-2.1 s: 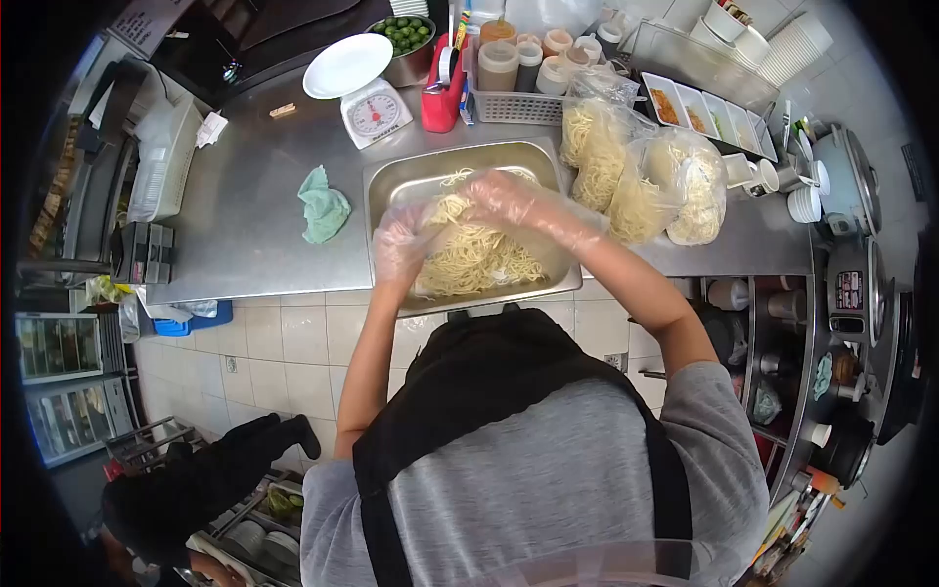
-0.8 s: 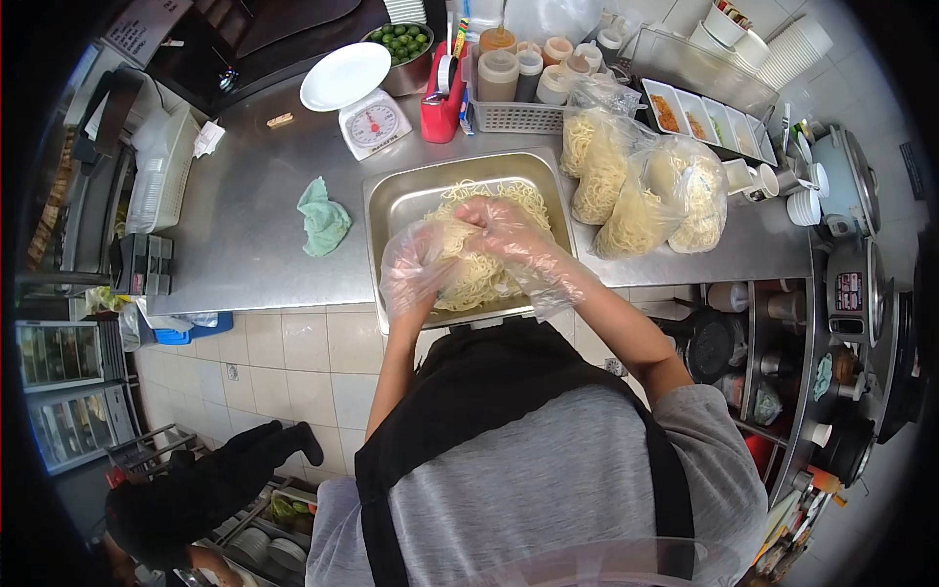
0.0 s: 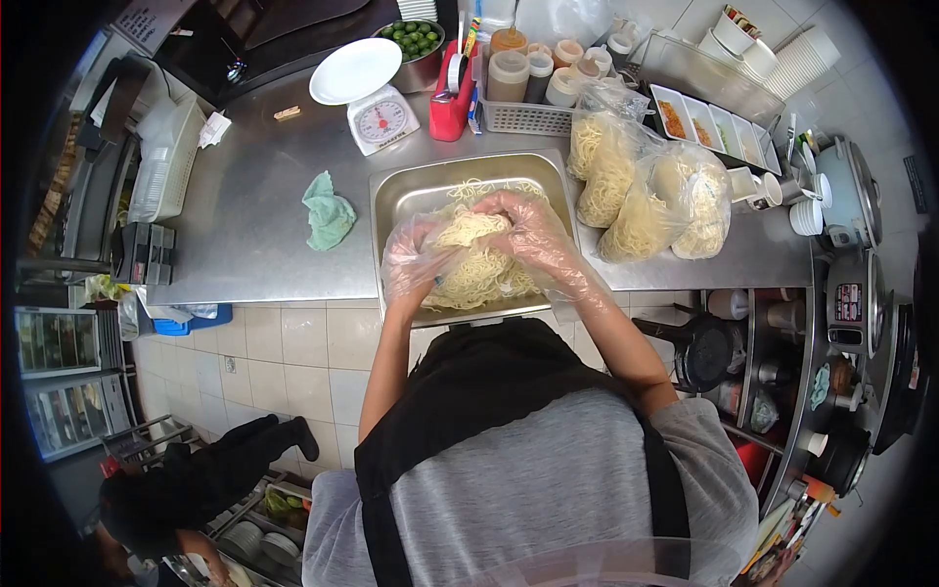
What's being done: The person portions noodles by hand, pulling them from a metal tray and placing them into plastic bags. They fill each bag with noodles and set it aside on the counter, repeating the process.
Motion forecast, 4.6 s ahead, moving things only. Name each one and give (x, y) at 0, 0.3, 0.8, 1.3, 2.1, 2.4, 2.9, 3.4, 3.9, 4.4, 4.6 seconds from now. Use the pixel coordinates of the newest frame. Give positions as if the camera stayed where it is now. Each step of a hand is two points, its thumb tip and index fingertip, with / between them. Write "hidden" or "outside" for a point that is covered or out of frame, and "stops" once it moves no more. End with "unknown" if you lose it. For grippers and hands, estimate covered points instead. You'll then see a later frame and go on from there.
loose yellow noodles: (472, 252) (471, 255) (474, 253) (474, 249) (468, 244) (467, 241) (452, 243) (462, 247) (469, 250) stops
left hand: (446, 254)/(442, 234) (440, 248)/(437, 228) (462, 242)/(451, 211) (439, 225)/(433, 212) (429, 238)/(417, 209) (463, 298)/(438, 232) (412, 252)/(411, 243) (420, 243)/(420, 231) (451, 281)/(439, 244) (457, 247)/(436, 224) (447, 258)/(426, 217)
right hand: (483, 243)/(478, 213) (484, 243)/(484, 217) (468, 239)/(455, 203) (479, 195)/(472, 184) (480, 183)/(486, 168) (501, 258)/(494, 224) (478, 250)/(452, 199) (475, 233)/(470, 195) (475, 247)/(435, 200) stops

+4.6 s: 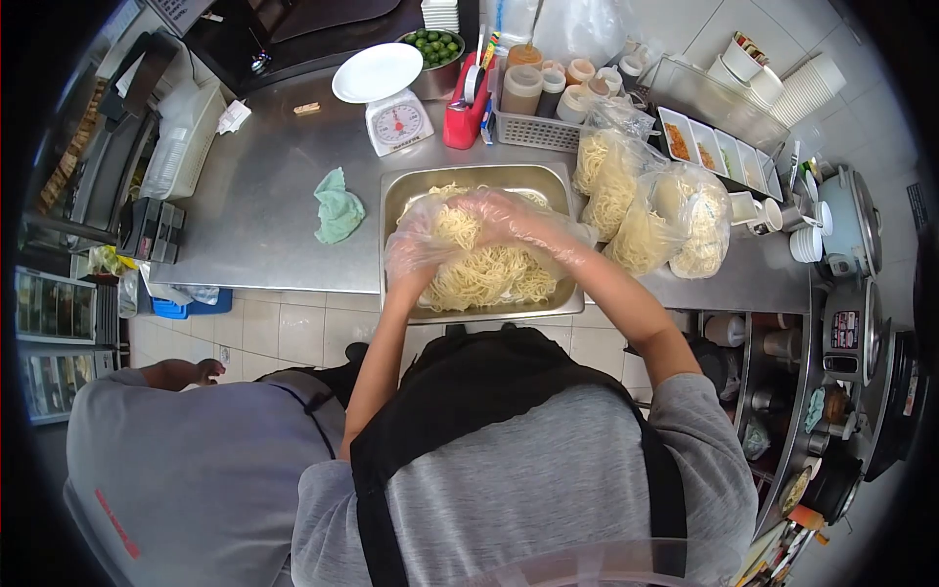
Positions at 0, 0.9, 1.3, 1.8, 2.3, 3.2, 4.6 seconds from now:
left hand: (450, 260)/(433, 218) (390, 215)/(366, 180) (457, 260)/(440, 199) (417, 242)/(398, 205) (443, 278)/(409, 222) (455, 258)/(445, 215) (469, 246)/(465, 217)
right hand: (478, 249)/(448, 203) (432, 284)/(415, 246) (468, 225)/(479, 199) (475, 230)/(473, 200) (491, 274)/(488, 255) (477, 244)/(472, 208) (489, 253)/(490, 225)

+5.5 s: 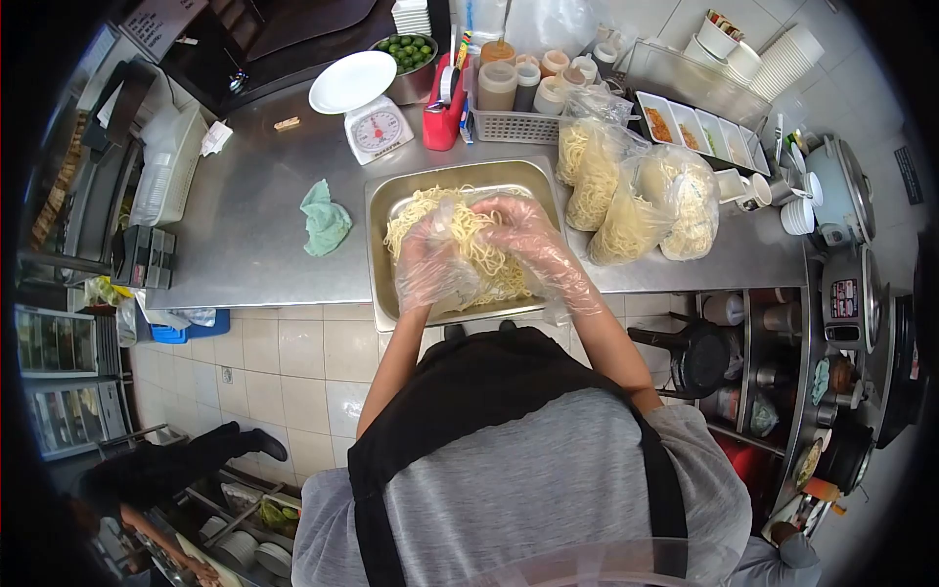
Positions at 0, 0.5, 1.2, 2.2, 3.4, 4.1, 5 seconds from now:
loose yellow noodles: (467, 241) (465, 241) (461, 249) (463, 244) (454, 247) stops
left hand: (451, 243)/(447, 216) (442, 238)/(437, 212) (406, 250)/(395, 230) (437, 232)/(433, 191) (441, 244)/(418, 201) (450, 273)/(428, 208) (463, 277)/(436, 206)
right hand: (485, 240)/(475, 213) (465, 242)/(461, 214) (488, 238)/(485, 221) (484, 287)/(462, 278) (467, 284)/(461, 205) (449, 283)/(454, 197) (450, 291)/(458, 200)

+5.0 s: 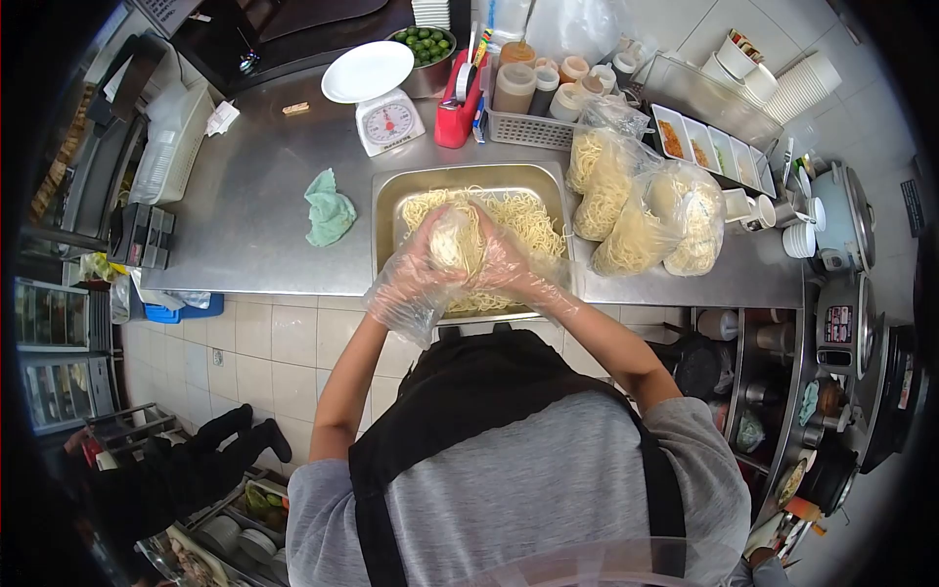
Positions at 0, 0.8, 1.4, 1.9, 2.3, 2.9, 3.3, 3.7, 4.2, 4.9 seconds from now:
left hand: (469, 280)/(446, 206) (457, 267)/(445, 217) (434, 279)/(406, 206) (445, 272)/(414, 210) (426, 296)/(410, 224) (435, 253)/(440, 217) (425, 271)/(432, 229) (431, 260)/(442, 229) (455, 256)/(441, 223) (442, 272)/(423, 225)
right hand: (455, 294)/(468, 202) (453, 277)/(462, 211) (464, 302)/(469, 213) (453, 279)/(449, 192) (478, 297)/(475, 213) (452, 275)/(453, 213) (465, 291)/(459, 217) (437, 273)/(450, 209) (454, 276)/(452, 229) (451, 268)/(442, 217)

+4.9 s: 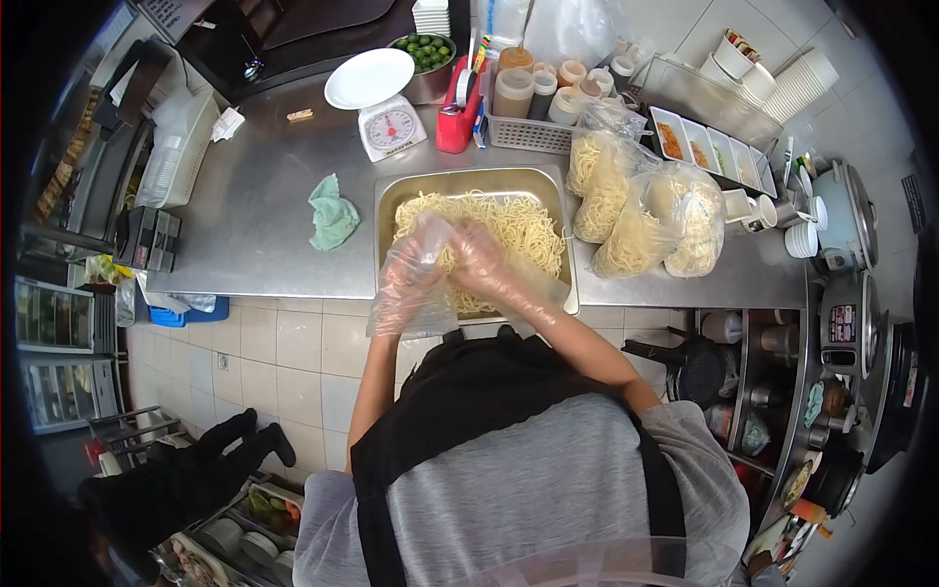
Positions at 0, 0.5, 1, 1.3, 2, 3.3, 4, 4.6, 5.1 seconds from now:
left hand: (443, 274)/(424, 228) (447, 261)/(428, 218) (433, 263)/(426, 219) (434, 265)/(423, 236) (434, 262)/(433, 233) (481, 253)/(477, 193) (458, 283)/(434, 220) (450, 259)/(436, 224) (444, 268)/(440, 206)
right hand: (452, 270)/(443, 221) (461, 275)/(460, 210) (458, 268)/(467, 207) (451, 275)/(444, 219) (464, 259)/(468, 206) (497, 246)/(493, 207) (486, 273)/(483, 229) (488, 247)/(484, 216) (486, 280)/(481, 231)

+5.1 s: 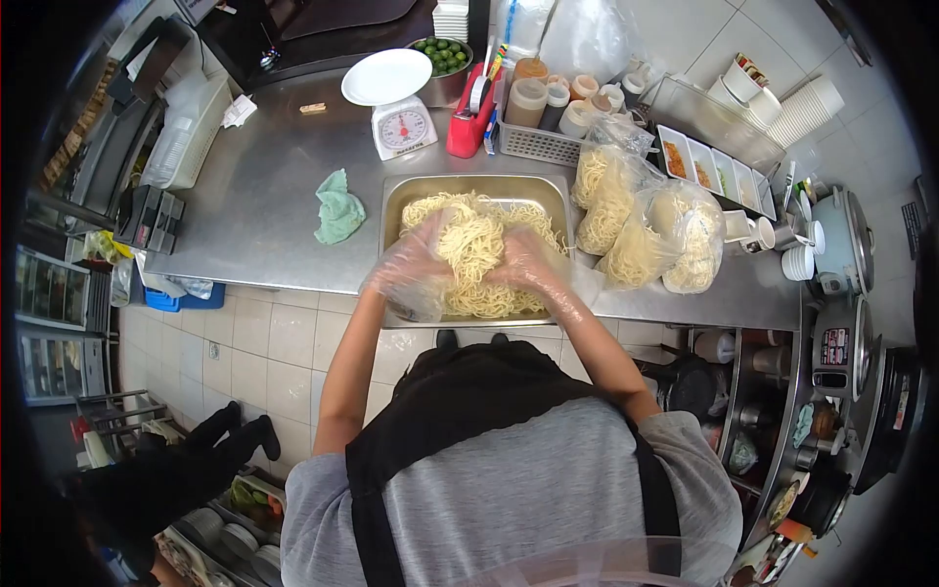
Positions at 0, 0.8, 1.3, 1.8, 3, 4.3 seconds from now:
loose yellow noodles: (472, 249) (460, 251) (444, 232) (442, 228) (467, 263) (470, 251)
left hand: (448, 269)/(449, 208) (438, 295)/(417, 218) (444, 273)/(421, 209) (448, 273)/(416, 218) (428, 279)/(421, 237) (434, 246)/(432, 211)
right hand: (489, 284)/(487, 235) (485, 282)/(465, 215) (452, 265)/(438, 208) (462, 272)/(444, 217) (502, 274)/(494, 228) (488, 246)/(486, 205)

